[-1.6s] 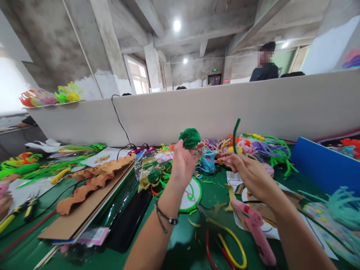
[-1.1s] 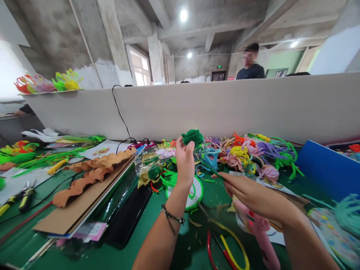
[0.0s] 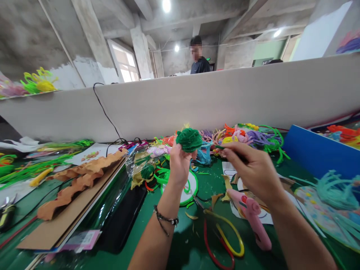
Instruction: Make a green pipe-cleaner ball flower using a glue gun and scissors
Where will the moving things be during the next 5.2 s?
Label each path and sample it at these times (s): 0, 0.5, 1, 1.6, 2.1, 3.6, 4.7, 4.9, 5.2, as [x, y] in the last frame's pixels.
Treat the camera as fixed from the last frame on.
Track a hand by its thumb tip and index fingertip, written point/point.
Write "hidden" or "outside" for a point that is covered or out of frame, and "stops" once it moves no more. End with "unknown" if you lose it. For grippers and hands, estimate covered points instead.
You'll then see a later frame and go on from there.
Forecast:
dark green pipe-cleaner ball: [190, 140] [209, 150] [212, 155] [213, 161] [207, 157] [211, 161] [208, 162] [206, 160] [212, 156]
long dark green pipe cleaner: [220, 149] [302, 210] [305, 216] [304, 190] [341, 247] hidden hidden [250, 201] [244, 177]
left hand: [183, 140]/[189, 144] [202, 151]/[206, 145] [211, 150]/[216, 145] [217, 159]/[218, 151] [216, 157]/[213, 152] [222, 162]/[224, 161] [219, 162]/[221, 161] [219, 160]/[220, 157] [221, 159]/[224, 156]
right hand: [222, 151]/[216, 154] [228, 152]/[224, 159] [225, 151]/[222, 152] [223, 155]/[224, 160] [225, 157]/[224, 159] unknown

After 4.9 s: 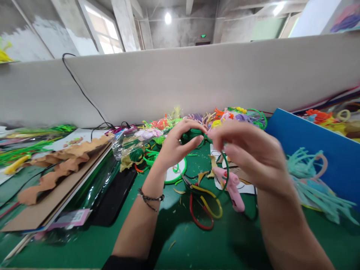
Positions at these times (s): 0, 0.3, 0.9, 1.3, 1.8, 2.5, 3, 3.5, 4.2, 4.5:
dark green pipe-cleaner ball: [191, 137] [197, 134] [200, 138] [195, 140] [193, 138] [190, 136] [190, 138] [190, 140] [191, 140] [192, 141]
long dark green pipe cleaner: [227, 169] [224, 150] [221, 126] [207, 127] [206, 120] [215, 178] [217, 178] [208, 143] [210, 143] [213, 145]
left hand: [203, 137]/[205, 134] [206, 137]/[209, 133] [209, 141]/[211, 132] [202, 139]/[205, 133] [193, 131]/[197, 130] [194, 132]/[196, 128] [194, 134]/[197, 131] [191, 135]/[195, 133] [195, 143]/[196, 135] [199, 150]/[200, 137]
right hand: [229, 160]/[210, 151] [188, 142]/[191, 120] [212, 127]/[203, 127] [209, 127]/[207, 120] [207, 134]/[191, 130] [202, 133]/[196, 134] [203, 140]/[202, 146] [201, 144]/[199, 146] [205, 144]/[201, 146] [204, 147]/[207, 150]

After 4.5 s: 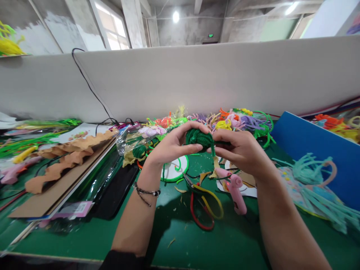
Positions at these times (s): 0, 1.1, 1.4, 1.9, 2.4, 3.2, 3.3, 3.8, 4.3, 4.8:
dark green pipe-cleaner ball: [199, 140] [200, 133] [199, 134] [198, 132] [192, 136] [197, 145] [199, 146] [200, 148] [200, 146] [200, 140]
long dark green pipe cleaner: [219, 145] [220, 131] [225, 165] [233, 180] [232, 187] [223, 152] [225, 154] [230, 152] [231, 152] [228, 146]
left hand: [205, 148]/[207, 135] [204, 137]/[207, 127] [204, 137]/[205, 126] [207, 139]/[210, 126] [197, 139]/[200, 131] [203, 151]/[209, 140] [206, 155]/[211, 144] [209, 153]/[213, 145] [208, 150]/[214, 142] [209, 144]/[212, 133]
right hand: [209, 146]/[213, 149] [216, 134]/[211, 127] [217, 134]/[204, 127] [213, 132]/[208, 137] [207, 143]/[202, 146] [214, 153]/[213, 159] [213, 155]/[215, 161] [223, 153]/[212, 154] [218, 152]/[214, 154] [211, 145]/[209, 142]

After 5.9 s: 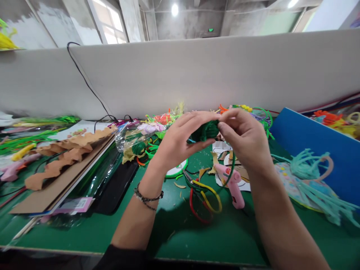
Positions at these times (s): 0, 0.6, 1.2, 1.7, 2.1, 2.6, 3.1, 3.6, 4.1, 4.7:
dark green pipe-cleaner ball: [206, 131] [203, 128] [201, 130] [198, 132] [199, 133] [198, 132] [203, 132] [214, 134] [211, 127] [210, 126]
long dark green pipe cleaner: [232, 167] [229, 170] [239, 185] [238, 181] [238, 180] [235, 178] [246, 189] [231, 164] [243, 128] [240, 129]
left hand: [217, 141]/[222, 121] [212, 136]/[214, 117] [210, 136]/[210, 116] [204, 136]/[207, 122] [203, 136]/[205, 121] [199, 133]/[206, 120] [212, 141]/[215, 123] [223, 145]/[229, 123] [222, 138]/[222, 117] [221, 135]/[220, 115]
right hand: [218, 125]/[218, 129] [216, 126]/[212, 127] [218, 134]/[215, 141] [217, 141]/[210, 142] [216, 141]/[212, 145] [214, 139]/[207, 143] [217, 140]/[218, 144] [226, 131]/[238, 148] [225, 125]/[224, 123] [228, 127]/[218, 127]

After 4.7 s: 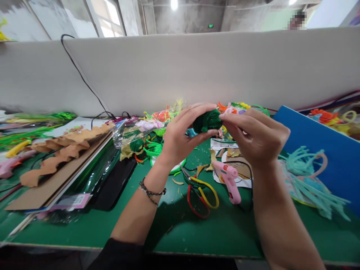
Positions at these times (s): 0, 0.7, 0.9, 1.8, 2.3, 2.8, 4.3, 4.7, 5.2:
dark green pipe-cleaner ball: [208, 121] [206, 121] [205, 122] [211, 126] [212, 131] [194, 134] [200, 138] [194, 137] [186, 129]
long dark green pipe cleaner: [238, 125] [235, 127] [234, 165] [210, 167] [226, 163] [229, 127] [261, 130] [214, 148] [208, 143]
left hand: [218, 131]/[218, 111] [214, 131]/[216, 111] [214, 131]/[215, 111] [211, 132]/[223, 116] [202, 113]/[220, 118] [197, 123]/[200, 129] [202, 128]/[203, 134] [192, 125]/[197, 131] [180, 119]/[187, 124]
right hand: [226, 122]/[216, 123] [220, 122]/[216, 122] [219, 121]/[218, 129] [215, 119]/[225, 131] [221, 126]/[229, 138] [228, 123]/[228, 125] [201, 122]/[192, 125] [195, 128]/[187, 124] [188, 133]/[177, 122]

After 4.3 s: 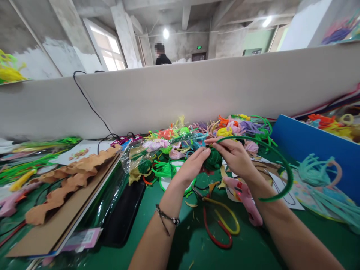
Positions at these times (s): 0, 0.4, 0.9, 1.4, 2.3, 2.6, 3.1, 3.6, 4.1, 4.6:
dark green pipe-cleaner ball: [213, 159] [204, 157] [195, 150] [189, 146] [183, 145] [179, 146] [185, 153] [183, 150] [190, 162] [197, 173]
long dark green pipe cleaner: [273, 150] [229, 169] [223, 166] [225, 169] [233, 175] [229, 183] [234, 212] [247, 211] [248, 146] [226, 134]
left hand: [213, 149]/[214, 154] [201, 144]/[207, 150] [189, 140]/[197, 144] [183, 135]/[188, 146] [179, 134]/[182, 144] [174, 136]/[179, 140] [191, 150]/[194, 145] [186, 147]/[187, 144] [190, 158]/[198, 153] [202, 166]/[214, 167]
right hand: [211, 144]/[202, 146] [206, 150]/[197, 145] [201, 156]/[188, 145] [204, 159]/[194, 153] [203, 168]/[195, 172] [197, 177]/[188, 178] [232, 237]/[209, 226] outside/[258, 264] outside/[330, 182] [254, 122]/[249, 123]

